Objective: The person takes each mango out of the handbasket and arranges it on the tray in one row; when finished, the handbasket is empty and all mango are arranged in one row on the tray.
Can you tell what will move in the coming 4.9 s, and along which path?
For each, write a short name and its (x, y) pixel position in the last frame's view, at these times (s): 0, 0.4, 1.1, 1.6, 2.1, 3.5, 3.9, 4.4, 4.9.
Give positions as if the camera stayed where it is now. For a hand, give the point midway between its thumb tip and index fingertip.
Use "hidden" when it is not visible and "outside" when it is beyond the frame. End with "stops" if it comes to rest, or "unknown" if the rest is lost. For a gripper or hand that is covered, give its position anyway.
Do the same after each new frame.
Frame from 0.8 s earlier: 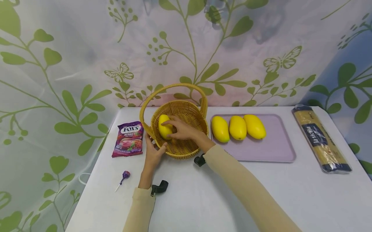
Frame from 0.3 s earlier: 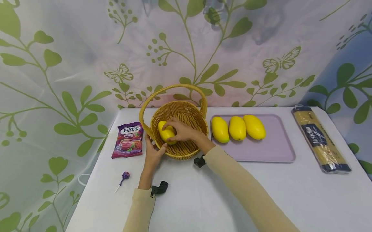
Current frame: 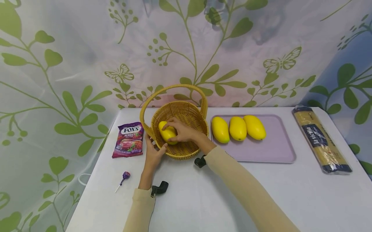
yellow mango: (168, 132) (170, 131) (181, 128) (193, 128) (207, 125) (274, 118) (273, 123) (269, 124) (269, 125)
right hand: (168, 136) (170, 135) (183, 133) (195, 134) (210, 134) (275, 123) (275, 126) (271, 126) (270, 126)

